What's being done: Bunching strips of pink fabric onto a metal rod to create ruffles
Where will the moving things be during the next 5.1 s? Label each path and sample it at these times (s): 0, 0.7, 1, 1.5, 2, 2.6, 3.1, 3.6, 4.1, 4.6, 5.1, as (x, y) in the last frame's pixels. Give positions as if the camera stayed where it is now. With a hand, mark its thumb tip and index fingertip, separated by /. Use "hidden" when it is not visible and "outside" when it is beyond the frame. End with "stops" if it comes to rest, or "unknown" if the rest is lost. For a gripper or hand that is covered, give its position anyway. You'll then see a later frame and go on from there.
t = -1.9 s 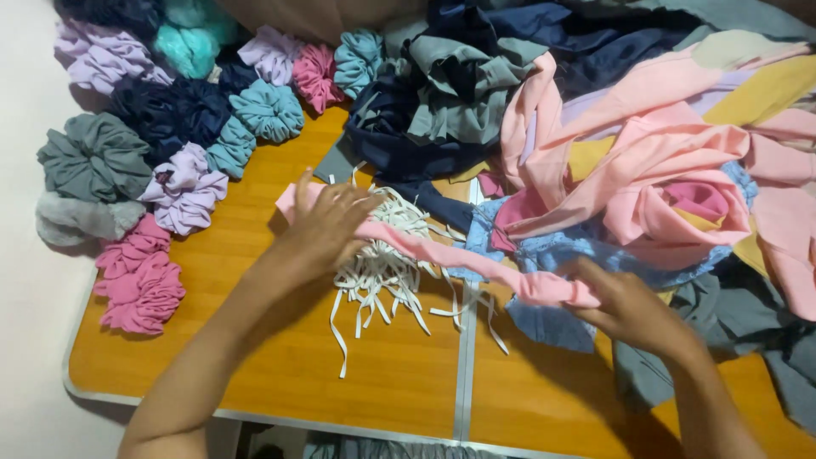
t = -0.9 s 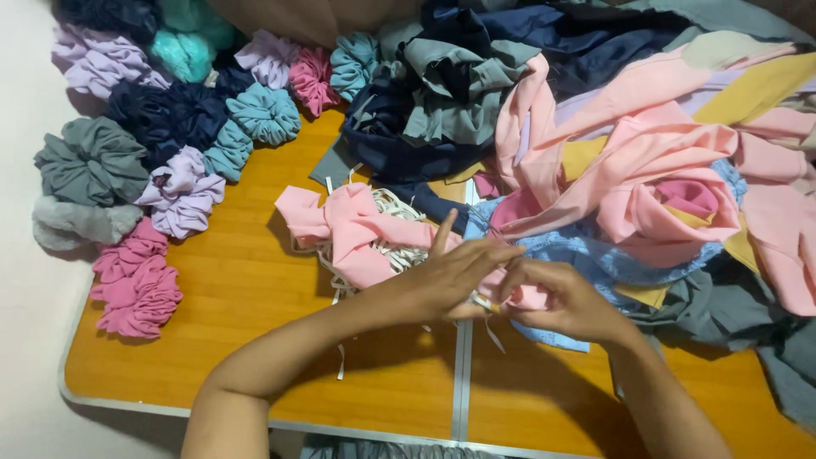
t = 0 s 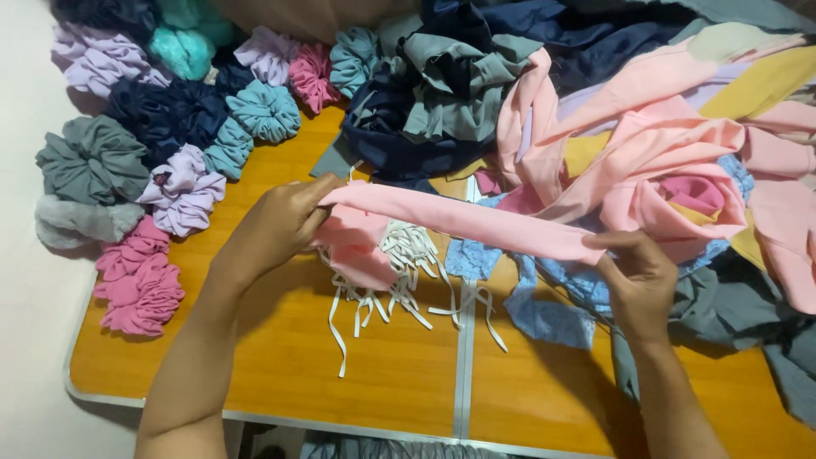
pink fabric tube: (389, 208) (372, 200) (353, 203) stops
thin metal rod: hidden (602, 323) (602, 323) (602, 323) (595, 315) (594, 313) (585, 311) (581, 313) (577, 324) (570, 324) (567, 325)
white elastic strip: (477, 293) (475, 289) (471, 289) (472, 297) (425, 249) (439, 244) (457, 253) (457, 252) (460, 244) (470, 242) (465, 236)
left hand: (322, 211)/(342, 189) (325, 183)/(330, 121) (463, 299)/(464, 283) (480, 305)/(491, 282) (436, 245)/(442, 237) (453, 245)/(452, 234) (467, 251)/(467, 243) (461, 249)/(460, 241) (459, 245)/(446, 223) (471, 252)/(458, 231) (468, 252)/(448, 249)
right hand: (588, 249)/(593, 242) (478, 293)/(485, 279) (481, 290)/(484, 282) (482, 305)/(480, 297) (492, 230)/(494, 218) (489, 240)/(491, 234) (488, 245)/(486, 236) (488, 248)/(484, 241) (479, 264)/(477, 254) (475, 244)/(474, 235) (465, 233)/(459, 227)

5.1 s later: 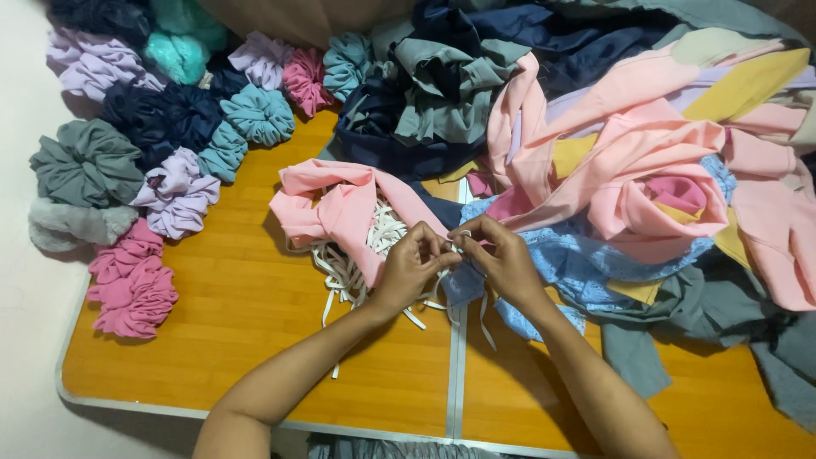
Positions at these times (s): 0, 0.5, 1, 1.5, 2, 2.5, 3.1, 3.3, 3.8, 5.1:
thin metal rod: (558, 326) (562, 332) (559, 334) (564, 326) (555, 330) (556, 326) (560, 317) (557, 314) (557, 318) (526, 315)
white elastic strip: (456, 240) (451, 242) (447, 237) (454, 246) (445, 249) (447, 247) (440, 255) (436, 253) (438, 253) (454, 247)
left hand: (460, 255)/(441, 252) (444, 242)/(439, 237) (441, 236)/(442, 220) (443, 241)/(434, 233) (436, 253)/(438, 242) (444, 257)/(441, 237) (443, 244)/(440, 237) (437, 234)/(436, 228) (439, 241)/(441, 237) (449, 251)/(453, 254)
right hand: (457, 236)/(451, 231) (457, 235)/(451, 233) (458, 235)/(455, 230) (452, 244)/(451, 237) (447, 244)/(445, 242) (447, 243)/(446, 235) (448, 256)/(446, 253) (448, 258)/(449, 249) (445, 260)/(441, 254) (459, 250)/(453, 247)

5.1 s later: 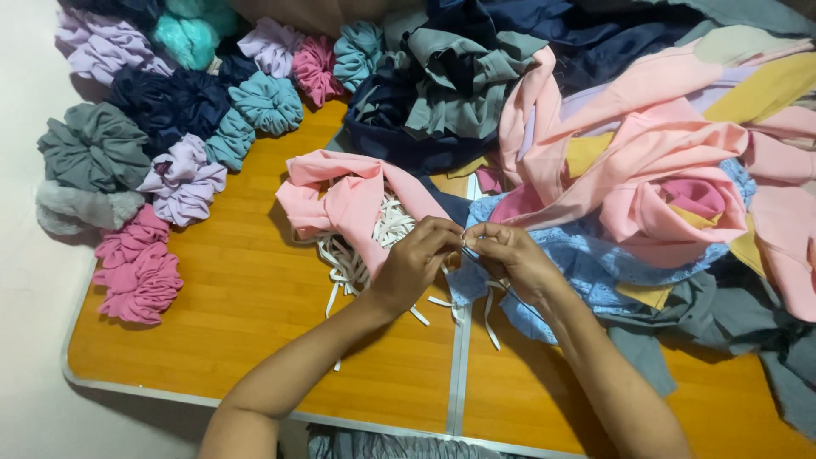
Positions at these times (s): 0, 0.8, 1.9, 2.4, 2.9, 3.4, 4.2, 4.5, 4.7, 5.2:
thin metal rod: (533, 314) (526, 311) (505, 302) (511, 302) (513, 307) (555, 339) (515, 299) (513, 298) (509, 294) (494, 275)
white elastic strip: (462, 242) (457, 243) (447, 248) (450, 254) (454, 256) (457, 266) (480, 268) (490, 276) (486, 275) (475, 263)
left hand: (457, 246)/(461, 249) (451, 241)/(452, 241) (425, 250)/(422, 252) (426, 255)/(420, 252) (426, 257)/(422, 255) (457, 268)/(462, 255) (426, 239)/(428, 232) (419, 238)/(418, 233) (415, 234)/(414, 227) (358, 195)/(353, 188)
right hand: (467, 245)/(461, 242) (464, 243)/(457, 240) (474, 243)/(471, 240) (480, 254)/(482, 255) (491, 258)/(491, 261) (475, 270)/(470, 278) (529, 298)/(518, 284) (538, 311)/(545, 307) (543, 315)/(547, 314) (583, 327)/(588, 337)

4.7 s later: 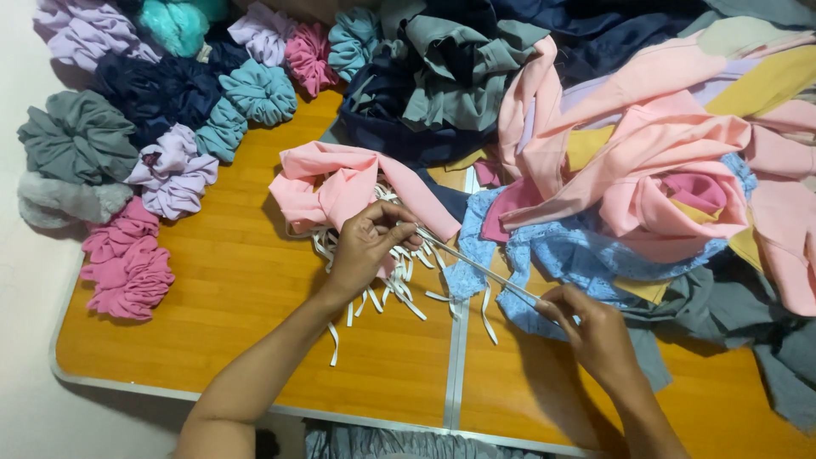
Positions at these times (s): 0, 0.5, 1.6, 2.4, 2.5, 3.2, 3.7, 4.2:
pink fabric tube: (347, 189) (347, 189) (354, 191) (343, 188) (343, 188) (350, 200) (351, 234) (365, 220)
thin metal rod: (507, 288) (493, 269) (560, 274) (568, 302) (568, 301) (552, 288) (545, 297) (564, 292)
white elastic strip: (485, 269) (473, 257) (560, 273) (568, 300) (568, 300) (563, 294) (578, 306) (590, 300)
left hand: (413, 228)/(412, 221) (355, 188)/(350, 181) (442, 223)/(453, 201) (418, 222)/(425, 210) (420, 221)/(425, 212) (456, 246)/(439, 234) (530, 295)/(519, 280) (432, 256)/(416, 243)
right hand: (541, 310)/(545, 308) (581, 320)/(585, 331) (658, 357)/(658, 362) (661, 369)/(659, 374) (661, 368)/(657, 370) (658, 344)/(656, 350) (626, 332)/(632, 331) (625, 322)/(630, 324)

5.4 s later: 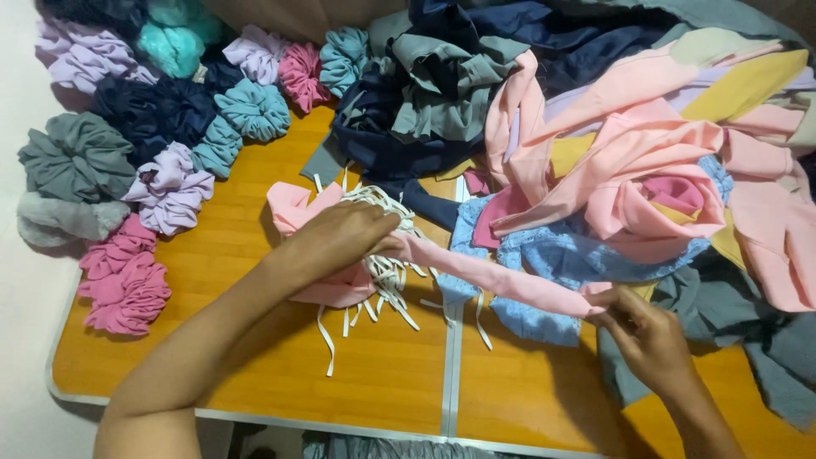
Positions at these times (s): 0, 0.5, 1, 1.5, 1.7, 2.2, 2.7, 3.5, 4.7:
pink fabric tube: (414, 250) (385, 236) (451, 236) (413, 246) (414, 253) (489, 242) (465, 199) (470, 255) (495, 265)
left hand: (396, 247)/(381, 238) (572, 299)/(569, 268) (424, 243)/(437, 205) (548, 292)/(541, 284) (570, 304)/(575, 290) (408, 157)/(419, 173) (313, 91)/(303, 68) (441, 238)/(449, 240) (470, 274)/(461, 257)
right hand: (592, 315)/(590, 303) (564, 300)/(569, 273) (606, 317)/(590, 296) (577, 310)/(569, 291) (583, 314)/(578, 263) (689, 344)/(679, 322) (717, 333)/(705, 307) (674, 332)/(661, 314) (612, 322)/(602, 309)

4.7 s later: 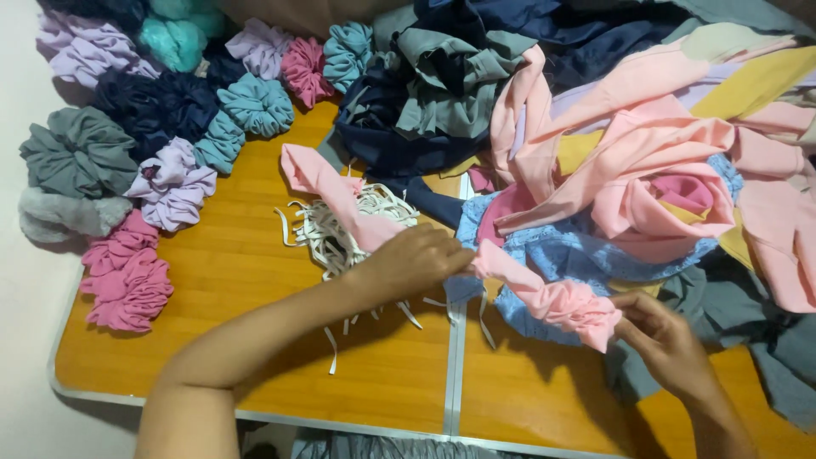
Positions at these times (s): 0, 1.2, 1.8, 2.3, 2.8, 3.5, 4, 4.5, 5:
pink fabric tube: (497, 263) (456, 271) (532, 284) (514, 267) (528, 280) (541, 283) stops
left hand: (472, 272)/(464, 255) (563, 313)/(525, 281) (424, 236)/(416, 231) (533, 325)/(577, 273) (407, 243)/(414, 229) (391, 207)/(397, 188) (386, 191)/(411, 213) (399, 225)/(414, 204) (401, 236)/(400, 216)
right hand: (615, 321)/(605, 308) (578, 310)/(572, 303) (617, 321)/(612, 310) (598, 315)/(594, 308) (612, 320)/(607, 312) (614, 323)/(609, 315) (609, 323)/(604, 314) stops

